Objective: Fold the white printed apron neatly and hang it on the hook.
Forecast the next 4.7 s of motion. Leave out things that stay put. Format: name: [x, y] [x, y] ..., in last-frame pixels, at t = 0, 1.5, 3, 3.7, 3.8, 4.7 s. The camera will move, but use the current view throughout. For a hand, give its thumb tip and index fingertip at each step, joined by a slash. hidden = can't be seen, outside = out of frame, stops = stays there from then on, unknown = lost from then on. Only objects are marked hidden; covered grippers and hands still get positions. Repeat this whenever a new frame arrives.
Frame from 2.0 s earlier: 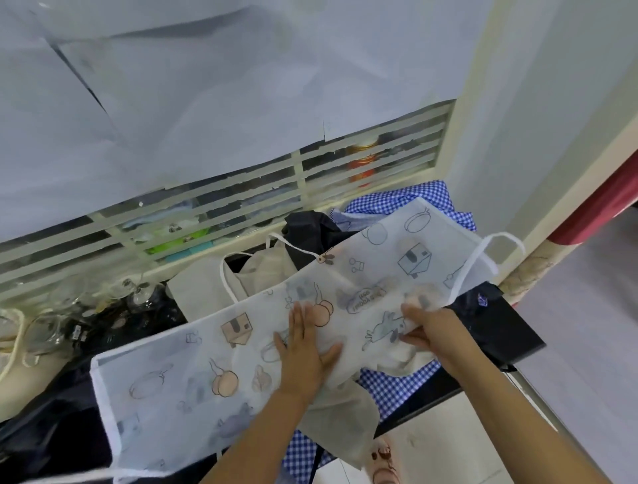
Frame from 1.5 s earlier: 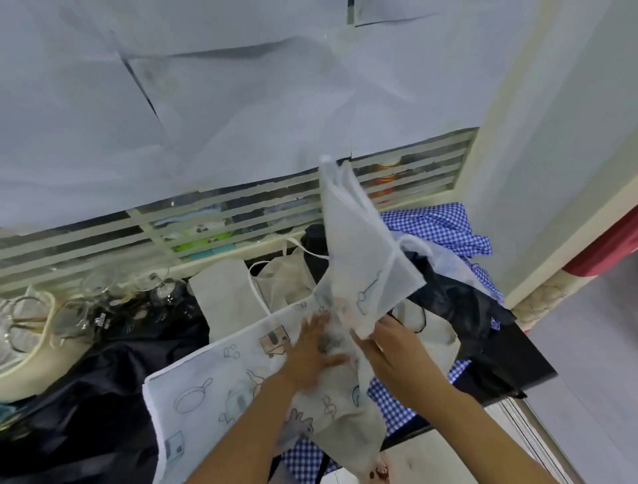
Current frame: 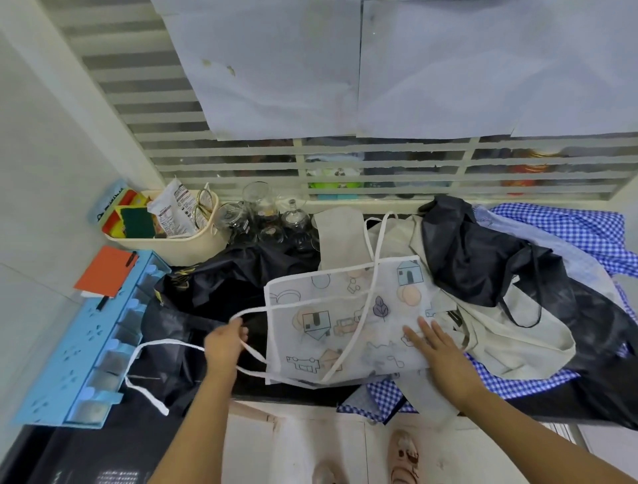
white printed apron: [349, 321] [355, 323] [361, 290] [358, 302] [358, 302] [359, 294]
left hand: [241, 323]/[246, 333] [340, 369]/[350, 331] [297, 301]/[301, 303] [290, 316]/[295, 316] [289, 317]/[294, 316] [308, 280]/[290, 250]
right hand: [437, 362]/[417, 319] [426, 378]/[408, 350] [425, 279]/[418, 289] [423, 307]/[414, 296] [420, 299]/[415, 295] [410, 279]/[412, 276]

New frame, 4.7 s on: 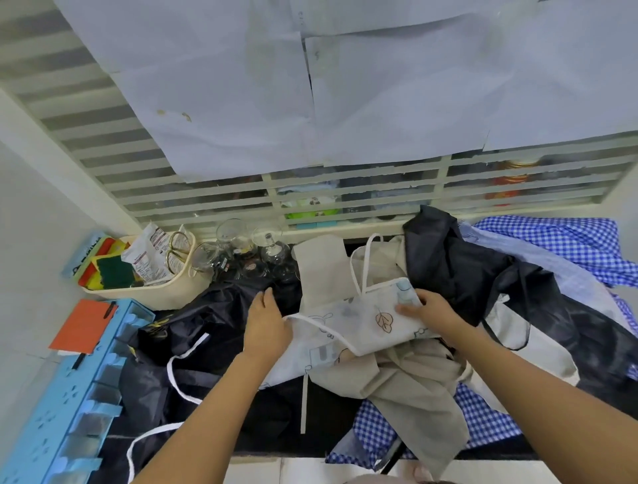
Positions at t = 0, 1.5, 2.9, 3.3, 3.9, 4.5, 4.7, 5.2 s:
white printed apron: [341, 329] [419, 261] [420, 255] [429, 238] [443, 233] [491, 245] [500, 209] [496, 204]
left hand: [286, 318]/[266, 288] [410, 243]/[420, 228] [389, 193]/[415, 230] [405, 235]/[431, 229] [408, 217]/[419, 214] [443, 251]/[434, 281] [448, 231]/[449, 258] [455, 195]/[457, 210]
right hand: [394, 309]/[397, 304] [456, 195]/[450, 192] [463, 202]/[442, 201] [466, 189]/[442, 196] [454, 229]/[438, 218] [496, 235]/[482, 225] [517, 196]/[505, 179] [513, 196]/[491, 174]

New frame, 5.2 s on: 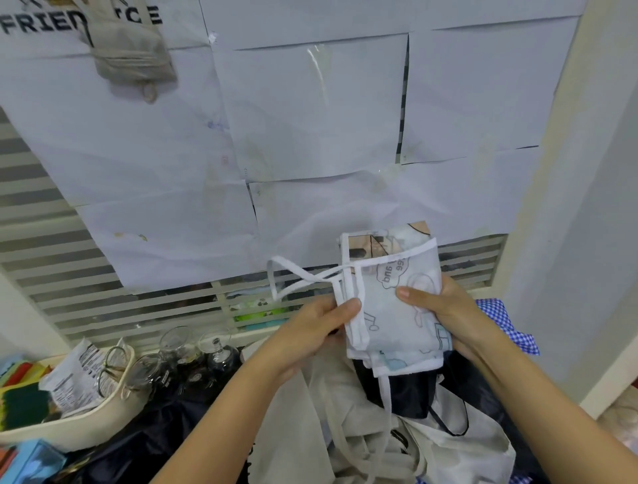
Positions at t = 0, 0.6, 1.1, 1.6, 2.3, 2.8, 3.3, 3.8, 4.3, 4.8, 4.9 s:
white printed apron: [393, 299] [371, 339] [373, 321] [354, 318] [344, 337] [365, 342] [377, 327] [388, 326] [373, 325] [391, 316] [398, 327]
left hand: [361, 296]/[369, 305] [342, 323]/[357, 322] [322, 313]/[360, 333] [334, 307]/[337, 302] [335, 330]/[343, 330] [370, 353]/[384, 339] [367, 336]/[392, 329] [417, 382]/[410, 324] [374, 325]/[378, 313] [389, 323]/[395, 309] [398, 335]/[405, 326]
right hand: [398, 295]/[389, 277] [388, 339]/[372, 312] [390, 317]/[390, 322] [391, 305]/[377, 285] [348, 397]/[345, 335] [363, 368]/[357, 346] [372, 309]/[376, 322] [395, 295]/[405, 317] [374, 305]/[379, 332] [392, 282]/[391, 292] [393, 293]/[399, 308]

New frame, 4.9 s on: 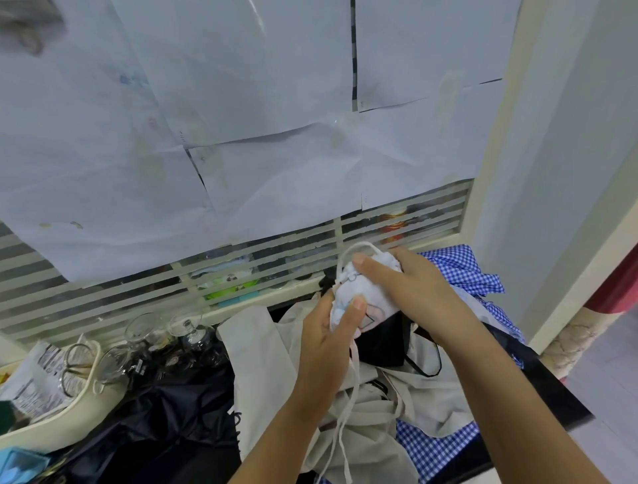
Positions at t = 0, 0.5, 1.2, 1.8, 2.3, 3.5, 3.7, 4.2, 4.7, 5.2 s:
white printed apron: [363, 289] [374, 283] [355, 275] [289, 251] [248, 239] [264, 285] [266, 283] [241, 255] [245, 263] [250, 276]
left hand: [363, 298]/[370, 286] [401, 296]/[393, 285] [375, 244]/[367, 256] [294, 241]/[302, 241] [247, 229]/[256, 226] [264, 255]/[278, 277] [277, 274]/[278, 279] [238, 240]/[253, 242] [244, 249]/[249, 263] [267, 258]/[268, 266]
right hand: [355, 255]/[364, 268] [344, 228]/[378, 259] [318, 231]/[346, 249] [279, 203]/[279, 219] [277, 261]/[287, 269] [259, 243]/[276, 246] [260, 241]/[281, 245] [260, 298]/[256, 305] [289, 280]/[282, 298] [300, 277]/[300, 291]

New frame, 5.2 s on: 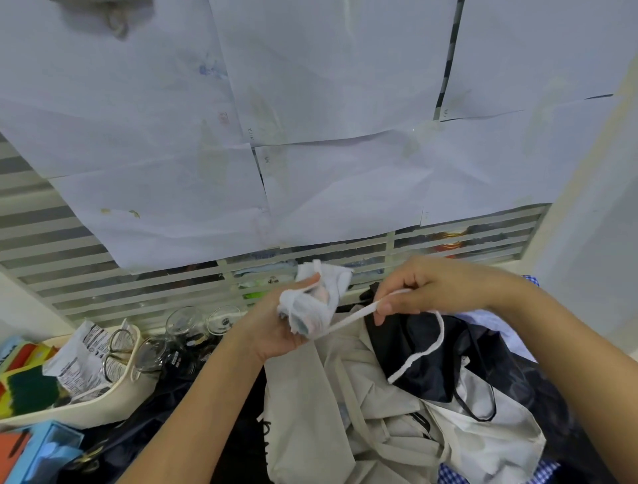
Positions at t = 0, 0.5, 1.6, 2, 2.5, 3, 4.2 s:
white printed apron: [315, 297] [336, 351] [335, 320] [341, 305] [354, 315] [337, 281] [332, 328]
left hand: [335, 279]/[332, 286] [351, 338]/[353, 345] [344, 316]/[340, 321] [345, 292]/[357, 298] [370, 318]/[368, 317] [346, 276]/[360, 288] [338, 324]/[344, 330]
right hand: [373, 307]/[370, 323] [367, 302]/[365, 317] [341, 313]/[351, 327] [346, 332]/[352, 334] [381, 276]/[359, 250] [362, 268]/[367, 292] [341, 368]/[353, 376]

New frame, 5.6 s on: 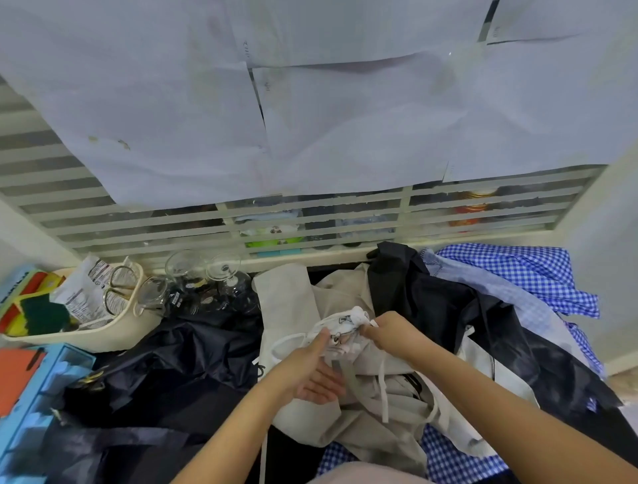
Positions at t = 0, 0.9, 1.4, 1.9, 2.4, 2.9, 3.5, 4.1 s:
white printed apron: [341, 333] [334, 391] [339, 384] [352, 375] [338, 379] [330, 373] [328, 381] [328, 379]
left hand: [331, 330]/[344, 383] [338, 404]/[333, 395] [334, 367]/[342, 357] [356, 364]/[358, 348] [370, 361]/[365, 366] [376, 392]/[373, 377] [357, 336]/[358, 344] [355, 340]/[362, 356]
right hand: [359, 328]/[376, 339] [360, 387]/[354, 369] [354, 373]/[367, 369] [366, 364]/[374, 367] [370, 361]/[375, 360] [387, 350]/[395, 359] [387, 369]/[386, 366] [398, 328]/[397, 335]

